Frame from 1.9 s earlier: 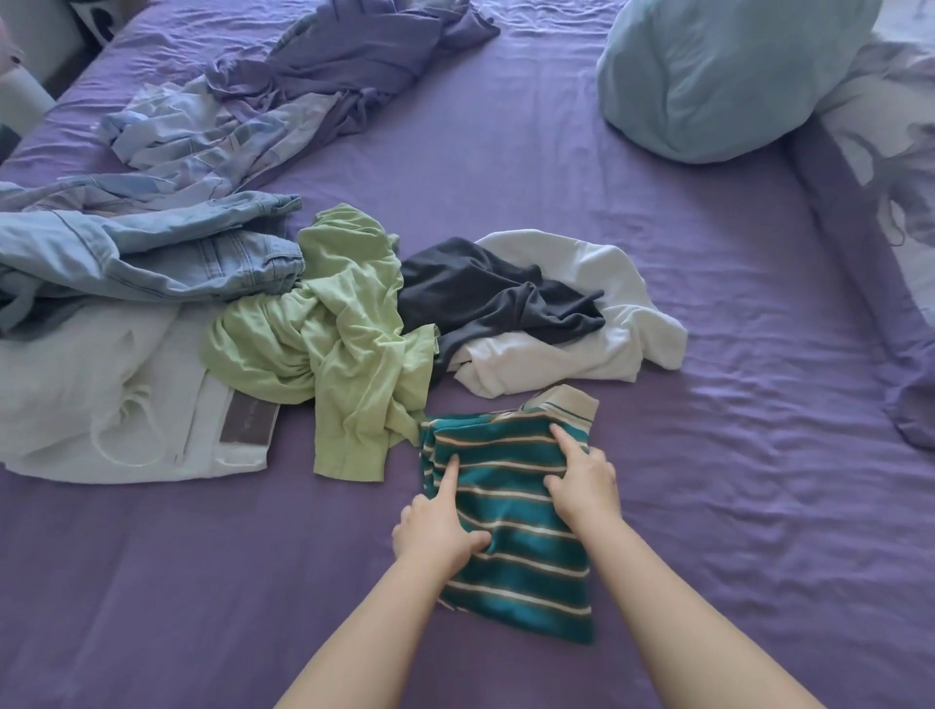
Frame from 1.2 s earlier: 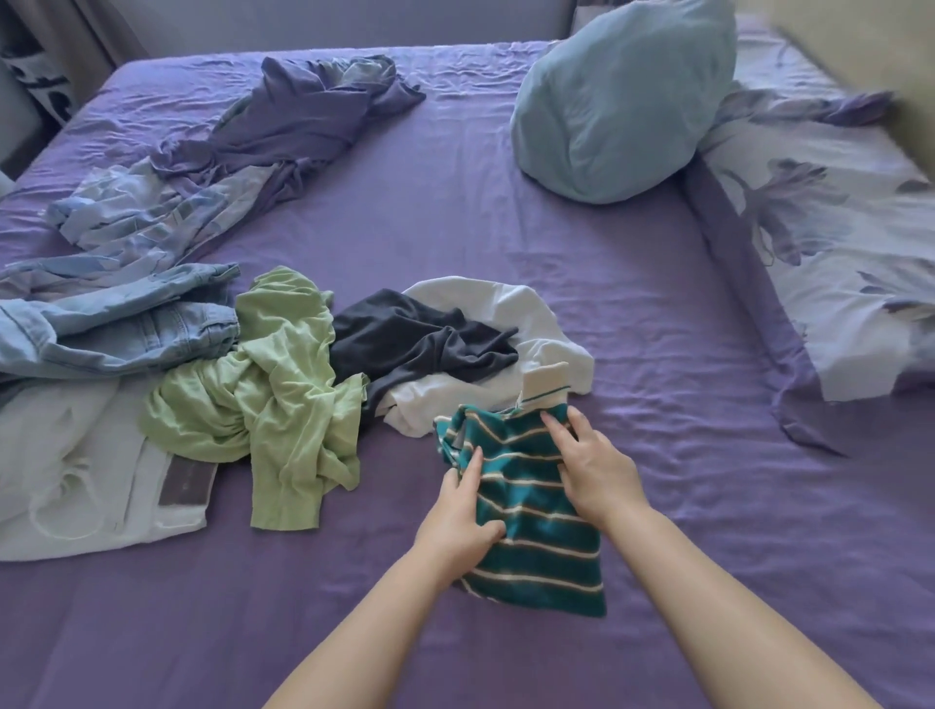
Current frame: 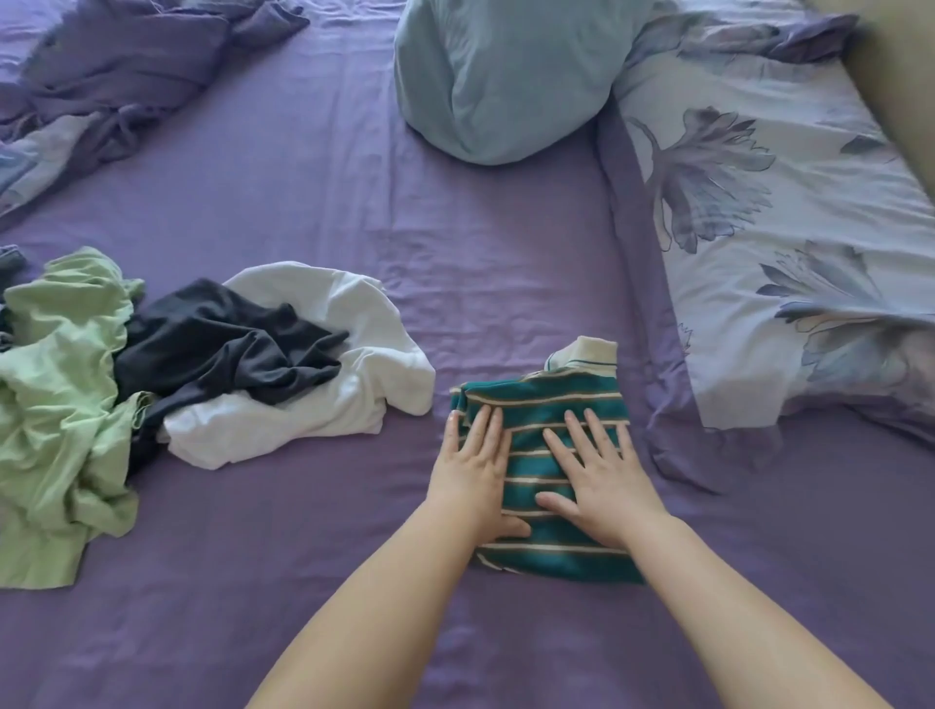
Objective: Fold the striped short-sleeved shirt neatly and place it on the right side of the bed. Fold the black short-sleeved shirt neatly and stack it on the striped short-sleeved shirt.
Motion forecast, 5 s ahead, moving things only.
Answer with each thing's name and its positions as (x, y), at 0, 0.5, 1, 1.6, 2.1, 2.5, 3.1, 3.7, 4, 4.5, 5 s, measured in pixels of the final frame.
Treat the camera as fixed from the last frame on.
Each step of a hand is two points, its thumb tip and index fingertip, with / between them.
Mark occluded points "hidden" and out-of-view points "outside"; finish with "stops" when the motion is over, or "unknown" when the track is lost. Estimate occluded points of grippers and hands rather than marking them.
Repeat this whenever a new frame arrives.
black short-sleeved shirt: (222, 351) (222, 351) (222, 351) (190, 339) (11, 293) outside hidden hidden hidden hidden hidden
left hand: (530, 517)/(508, 420) (520, 511)/(502, 426) (321, 435)/(316, 389) (201, 400)/(224, 349) outside unknown
right hand: (535, 489)/(545, 422) (526, 496)/(541, 423) (377, 445)/(394, 393) (262, 385)/(251, 367) outside unknown

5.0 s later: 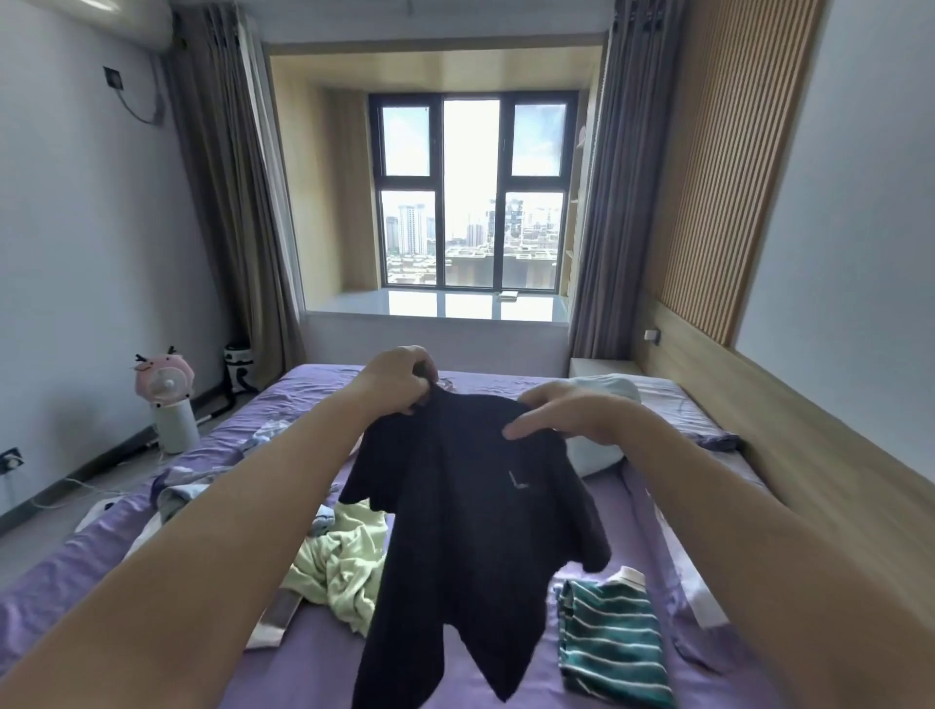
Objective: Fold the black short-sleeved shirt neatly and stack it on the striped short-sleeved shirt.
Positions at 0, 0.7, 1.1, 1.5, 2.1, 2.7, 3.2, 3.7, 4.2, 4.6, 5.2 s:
black short-sleeved shirt: (467, 526) (440, 517) (489, 507) (464, 564) (370, 688) outside (435, 706) (443, 682) (446, 705) stops
left hand: (419, 382)/(433, 381) (441, 389)/(443, 354) (404, 469)/(396, 468) (413, 469)/(410, 446) (330, 505)/(340, 497) (358, 571)/(338, 566) (393, 590)/(392, 589) (413, 568)/(406, 575) (440, 633)/(437, 603) (442, 634)/(438, 603) (503, 676)/(512, 645)
right hand: (506, 437)/(515, 433) (444, 372)/(453, 372) (490, 358)/(501, 360) (556, 502)/(549, 460) (518, 528)/(537, 528) (499, 607)/(539, 619) (520, 606)/(523, 608) (512, 590)/(511, 590) (464, 648)/(470, 621) (463, 645)/(471, 619) (557, 670)/(549, 644)

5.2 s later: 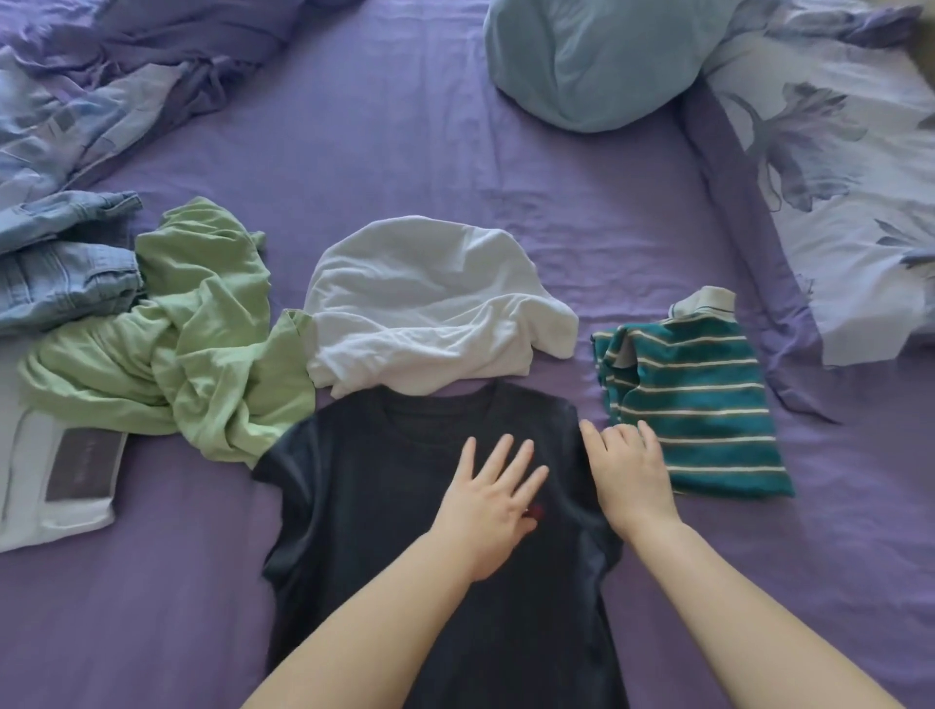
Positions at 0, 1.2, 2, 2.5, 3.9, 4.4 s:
black short-sleeved shirt: (438, 556) (451, 572) (410, 588) (416, 568) (464, 553) (464, 553)
white short-sleeved shirt: (434, 307) (434, 307) (434, 307) (434, 307) (434, 307) (383, 298)
light green garment: (187, 336) (187, 336) (187, 336) (187, 336) (187, 336) (148, 337)
left hand: (536, 513)/(542, 456) (542, 529)/(541, 475) (292, 487)/(290, 438) (269, 454)/(260, 406) (357, 510)/(369, 453) (298, 409)/(247, 339)
right hand: (617, 478)/(599, 438) (567, 622)/(562, 560) (351, 498)/(356, 457) (302, 432)/(280, 410) (402, 385)/(367, 369) (300, 326)/(283, 294)

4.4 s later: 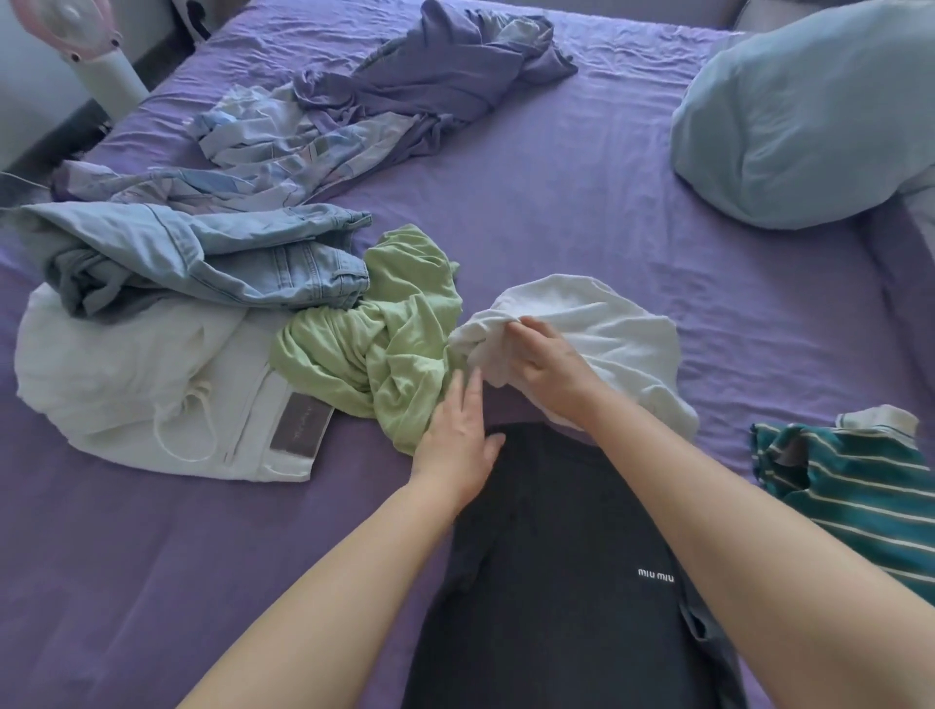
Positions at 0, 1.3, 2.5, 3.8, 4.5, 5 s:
black short-sleeved shirt: (570, 585) (570, 585) (570, 585) (571, 654) (564, 605) (573, 607)
white short-sleeved shirt: (584, 348) (377, 384) stops
light green garment: (383, 336) (415, 273) stops
left hand: (501, 427)/(473, 358) (404, 487)/(426, 428) outside/(489, 689) outside outside (517, 630)/(506, 593)
right hand: (522, 358)/(508, 327) (501, 521)/(495, 465) outside outside outside (657, 681)/(691, 689)

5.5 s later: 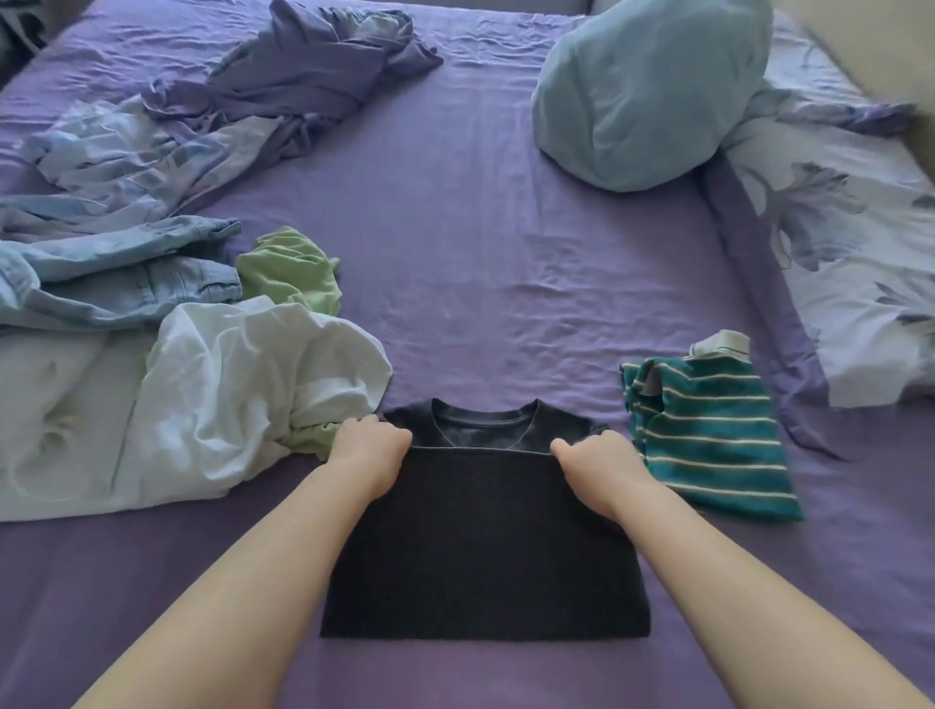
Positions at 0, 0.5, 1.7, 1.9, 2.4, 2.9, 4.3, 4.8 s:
black short-sleeved shirt: (485, 534) (487, 512) (487, 501) (487, 501) (484, 497) (436, 493) (414, 489) (607, 439)
left hand: (393, 449)/(395, 441) (371, 420)/(385, 414) (530, 512)/(514, 449) (567, 556)/(591, 518) (613, 568)/(626, 551) (405, 538)/(418, 528) (378, 531)/(361, 512) (536, 474)/(532, 470)
right hand: (584, 458)/(566, 455) (596, 460)/(588, 439) (536, 451)/(523, 403) (549, 449)/(553, 391) (580, 431)/(556, 407) (465, 413)/(463, 419) (423, 417)/(454, 404) (636, 374)/(658, 374)

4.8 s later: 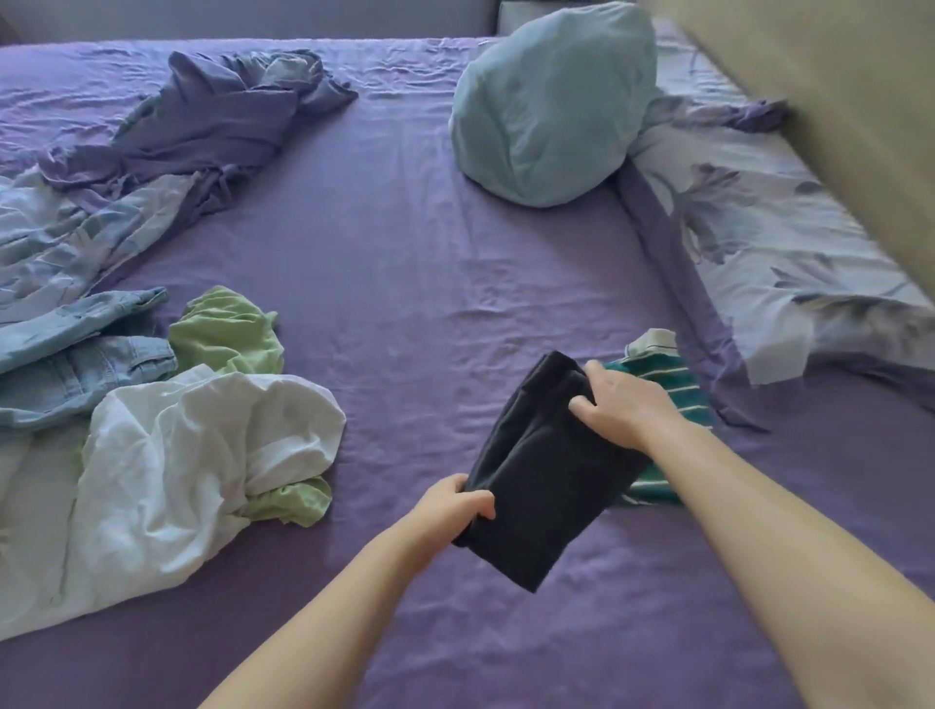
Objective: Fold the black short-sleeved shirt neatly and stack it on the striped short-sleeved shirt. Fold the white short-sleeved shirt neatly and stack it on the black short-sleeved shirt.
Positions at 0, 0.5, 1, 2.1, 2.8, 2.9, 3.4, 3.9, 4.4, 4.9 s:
black short-sleeved shirt: (548, 468) (717, 436) (691, 425) (665, 424) stops
white short-sleeved shirt: (197, 468) (197, 468) (197, 468) (197, 468) (197, 468) (197, 468) (212, 455) (169, 385) (182, 404) (467, 360)
left hand: (491, 509)/(488, 504) (692, 479)/(679, 473) (646, 438)/(616, 399) (581, 455)/(570, 424) (189, 508)/(176, 459) (179, 551)/(168, 482) (95, 481)/(104, 486) outside unknown
right hand: (572, 394)/(592, 390) (674, 354)/(668, 339) (652, 368)/(649, 333) (614, 428)/(631, 401) (216, 492)/(226, 437) (174, 523)/(188, 463) (202, 480)/(194, 477) outside/(41, 220) unknown

